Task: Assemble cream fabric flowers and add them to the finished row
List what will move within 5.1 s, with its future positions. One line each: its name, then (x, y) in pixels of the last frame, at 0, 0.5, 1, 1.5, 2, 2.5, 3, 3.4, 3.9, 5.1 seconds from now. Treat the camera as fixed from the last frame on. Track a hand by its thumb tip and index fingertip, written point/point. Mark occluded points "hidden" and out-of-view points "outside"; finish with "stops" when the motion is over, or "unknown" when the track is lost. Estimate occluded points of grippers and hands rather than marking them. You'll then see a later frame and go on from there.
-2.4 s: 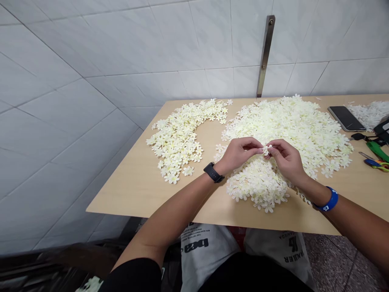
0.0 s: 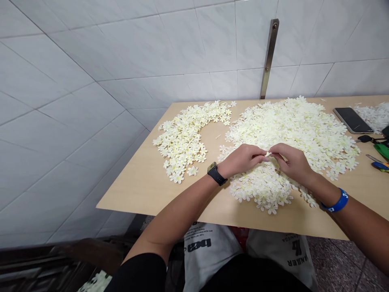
left hand: (268, 158)/(266, 162) (261, 157)/(261, 164) (262, 156)/(267, 160) (265, 159)/(265, 164) (268, 160)/(265, 161) (267, 159)/(265, 162) (259, 158)/(271, 156) (267, 157)/(268, 162) (269, 157)/(262, 163) (269, 156)/(265, 165)

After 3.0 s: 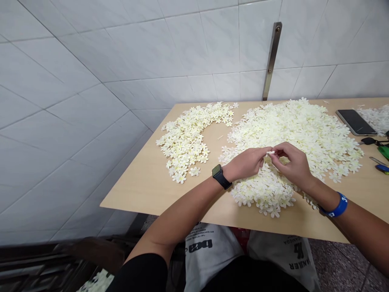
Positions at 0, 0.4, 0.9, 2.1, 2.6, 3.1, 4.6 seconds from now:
left hand: (261, 159)/(273, 157) (269, 159)/(269, 163) (271, 158)/(264, 164) (271, 157)/(267, 166) (270, 162)/(265, 166) (271, 157)/(269, 163) (270, 162)/(267, 164)

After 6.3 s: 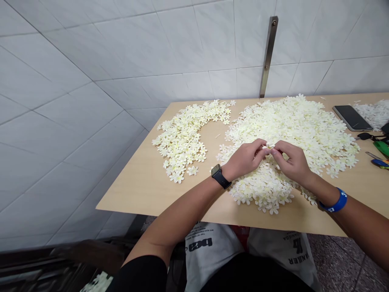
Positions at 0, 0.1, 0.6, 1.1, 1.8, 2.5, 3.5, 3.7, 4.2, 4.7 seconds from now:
left hand: (269, 149)/(268, 151) (270, 150)/(263, 158) (274, 149)/(258, 160) (272, 150)/(261, 161) (273, 148)/(261, 160) (267, 148)/(261, 154) (265, 146)/(267, 150) (264, 143)/(264, 146) (266, 145)/(268, 148) (265, 143)/(264, 141)
right hand: (272, 150)/(275, 158) (273, 150)/(277, 159) (272, 151)/(279, 164) (271, 150)/(281, 163) (270, 149)/(280, 162) (274, 147)/(272, 150) stops

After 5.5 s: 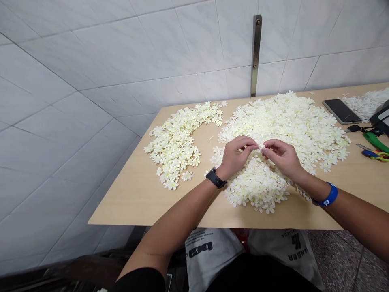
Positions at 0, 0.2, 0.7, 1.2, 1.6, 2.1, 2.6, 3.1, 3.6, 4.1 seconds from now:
left hand: (258, 145)/(258, 149) (254, 141)/(254, 143) (259, 145)/(258, 147) (257, 144)/(257, 146) (260, 146)/(260, 146) (258, 146)/(260, 149) (259, 147)/(260, 149) (259, 147)/(260, 148) (258, 147)/(260, 148) (254, 141)/(254, 143)

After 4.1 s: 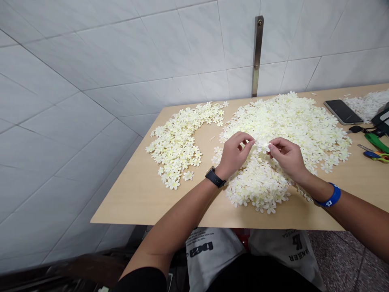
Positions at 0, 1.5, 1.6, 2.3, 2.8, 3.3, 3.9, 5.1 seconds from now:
left hand: (256, 142)/(255, 143) (259, 146)/(261, 150) stops
right hand: (267, 146)/(268, 150) (264, 148)/(265, 151) (264, 149)/(265, 152) (261, 154)/(264, 151) stops

